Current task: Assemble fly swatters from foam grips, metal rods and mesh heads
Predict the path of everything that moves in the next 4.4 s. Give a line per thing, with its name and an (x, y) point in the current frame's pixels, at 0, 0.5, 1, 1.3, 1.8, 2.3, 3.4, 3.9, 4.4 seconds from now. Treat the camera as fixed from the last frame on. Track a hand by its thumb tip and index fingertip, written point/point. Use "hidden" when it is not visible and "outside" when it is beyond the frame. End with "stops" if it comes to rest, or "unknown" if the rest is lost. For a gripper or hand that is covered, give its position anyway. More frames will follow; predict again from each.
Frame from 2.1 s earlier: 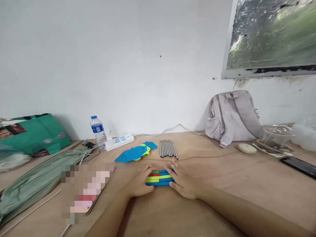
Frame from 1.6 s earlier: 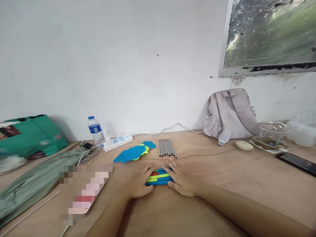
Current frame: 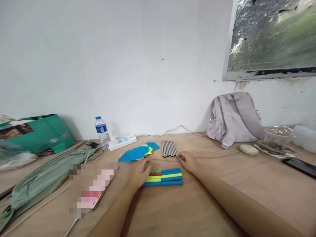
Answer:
telescopic metal rod: (177, 149) (177, 149) (177, 149) (177, 149) (177, 149) (177, 149) (177, 149) (181, 151) (188, 147)
left hand: (151, 168)/(154, 164) (136, 160)/(137, 160) (135, 163)/(134, 163) (136, 163)/(135, 164) unknown
right hand: (182, 160)/(177, 159) (189, 158)/(189, 156) (216, 152)/(216, 154) (216, 152)/(218, 153) (217, 153)/(219, 154) (218, 153)/(220, 155) (182, 159)/(179, 156) (184, 158)/(185, 159) (190, 149)/(189, 148)

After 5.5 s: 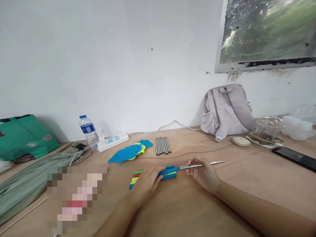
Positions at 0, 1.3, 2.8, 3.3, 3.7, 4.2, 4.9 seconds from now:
blue foam grip: (168, 171) (178, 182) (172, 183) (175, 183) (182, 171) (188, 169) (198, 177)
telescopic metal rod: (200, 165) (199, 171) (188, 174) (189, 174) (195, 162) (195, 156) (187, 156)
blue mesh swatter head: (129, 152) (129, 152) (129, 152) (129, 152) (129, 152) (128, 152) (136, 152)
left hand: (162, 176)/(165, 170) (174, 186)/(177, 185) (172, 186)/(170, 189) (176, 185)/(174, 187) (149, 168)/(154, 158) (123, 165)/(130, 154) (129, 155)/(125, 154)
right hand: (195, 157)/(192, 164) (188, 164)/(178, 168) (188, 168)/(194, 176) (187, 166)/(191, 177) (183, 163)/(186, 169) (184, 161)/(188, 165) (188, 175)/(187, 169)

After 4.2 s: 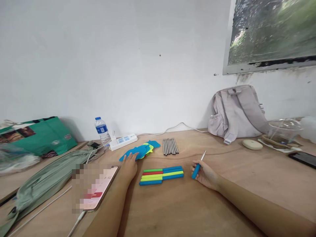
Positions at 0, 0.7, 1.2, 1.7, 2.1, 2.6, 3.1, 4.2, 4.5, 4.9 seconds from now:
blue foam grip: (196, 171) (206, 179) (206, 171) (206, 169) hidden hidden hidden (191, 169) (185, 162) (184, 167)
telescopic metal rod: (202, 158) (194, 157) (187, 162) (188, 165) (189, 163) (189, 164) (186, 167) (197, 149) (195, 154) (195, 160)
blue mesh swatter head: (137, 152) (145, 151) (157, 163) (160, 166) (161, 168) (160, 168) (160, 169) (203, 133) (213, 146) (216, 150)
left hand: (133, 163)/(139, 154) (139, 154)/(136, 152) (151, 158)/(149, 150) (154, 158)/(150, 149) (160, 161)/(151, 149) (161, 162)/(153, 153) (160, 162)/(152, 153) (165, 156)/(166, 158) (188, 168)/(186, 161) (182, 170)/(182, 168)
right hand: (192, 162)/(196, 166) (196, 176)/(195, 170) (198, 173)/(195, 167) (200, 171)/(193, 166) (201, 165)/(192, 160) (198, 167)/(194, 166) (195, 168)/(194, 170) (194, 152)/(191, 156) (192, 154)/(191, 157) (199, 152)/(197, 156)

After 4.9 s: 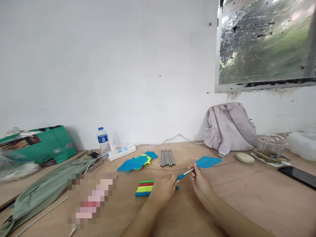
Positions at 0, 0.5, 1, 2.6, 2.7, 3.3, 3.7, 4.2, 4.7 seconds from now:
blue foam grip: (179, 178) (167, 176) (162, 175) hidden hidden hidden hidden (151, 176) (127, 165)
telescopic metal rod: (189, 171) (194, 165) (194, 162) (225, 165) (228, 165) (224, 164) (222, 163) (219, 161) (193, 161)
blue mesh swatter head: (208, 162) (230, 152) (242, 145) (306, 147) (307, 148) (305, 148) (297, 146) (291, 144) (276, 158)
left hand: (177, 181)/(177, 180) (171, 176)/(175, 175) (165, 178)/(170, 174) (158, 174)/(162, 171) (157, 174)/(161, 171) (150, 175)/(154, 170) (158, 177)/(161, 174) (153, 176)/(157, 173) (133, 166)/(132, 162)
right hand: (193, 164)/(191, 167) (212, 153)/(209, 156) (225, 149)/(220, 150) (275, 157)/(278, 159) (276, 157)/(279, 160) (278, 156)/(276, 158) (219, 157)/(215, 164) (209, 158)/(208, 163) (204, 158)/(203, 159)

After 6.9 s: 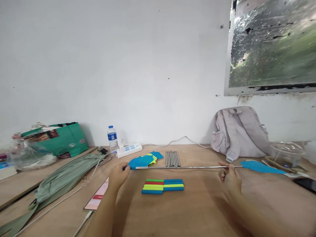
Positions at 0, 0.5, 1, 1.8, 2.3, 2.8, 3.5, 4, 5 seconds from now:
blue foam grip: (126, 168) (119, 167) (131, 168) (127, 173) (128, 173) (128, 167) (123, 169) (118, 174) (138, 179)
telescopic metal rod: (188, 167) (180, 167) (191, 170) (188, 173) (189, 172) (185, 170) (175, 162) (177, 171) (199, 175)
blue mesh swatter head: (262, 167) (247, 166) (262, 173) (257, 175) (256, 173) (254, 175) (238, 156) (256, 167) (275, 171)
left hand: (127, 167)/(127, 173) (122, 169)/(122, 173) (138, 171)/(135, 169) (135, 174)/(127, 175) (137, 174)/(129, 177) (136, 169)/(131, 168) (131, 169)/(127, 173) (129, 175)/(121, 179) (146, 179)/(139, 177)
right hand: (229, 165)/(226, 167) (234, 161)/(230, 164) (240, 167)/(236, 169) (232, 170)/(231, 172) unknown

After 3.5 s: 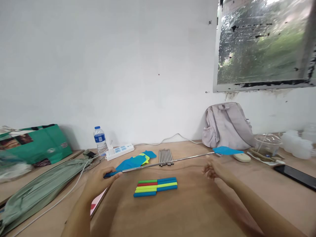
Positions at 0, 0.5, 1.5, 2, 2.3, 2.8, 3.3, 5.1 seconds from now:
blue foam grip: (112, 174) (106, 181) (128, 183) (143, 185) (144, 184) (145, 181) (151, 186) (134, 188)
telescopic metal rod: (168, 161) (170, 170) (191, 172) (203, 162) (202, 165) (206, 171) (209, 172) (177, 170)
blue mesh swatter head: (227, 151) (245, 160) (261, 163) (266, 137) (266, 145) (275, 161) (278, 153) (226, 150)
left hand: (121, 173)/(116, 177) (117, 180)/(110, 186) (136, 183)/(129, 181) (151, 182)/(140, 197) (152, 182)/(142, 192) (149, 179)/(141, 184) (158, 183)/(148, 196) (139, 186)/(137, 193)
right hand: (206, 158)/(206, 167) (206, 172)/(202, 168) (209, 174)/(211, 179) (205, 159)/(204, 165) (205, 164)/(205, 170) (211, 176)/(211, 182) (204, 174)/(204, 181) unknown

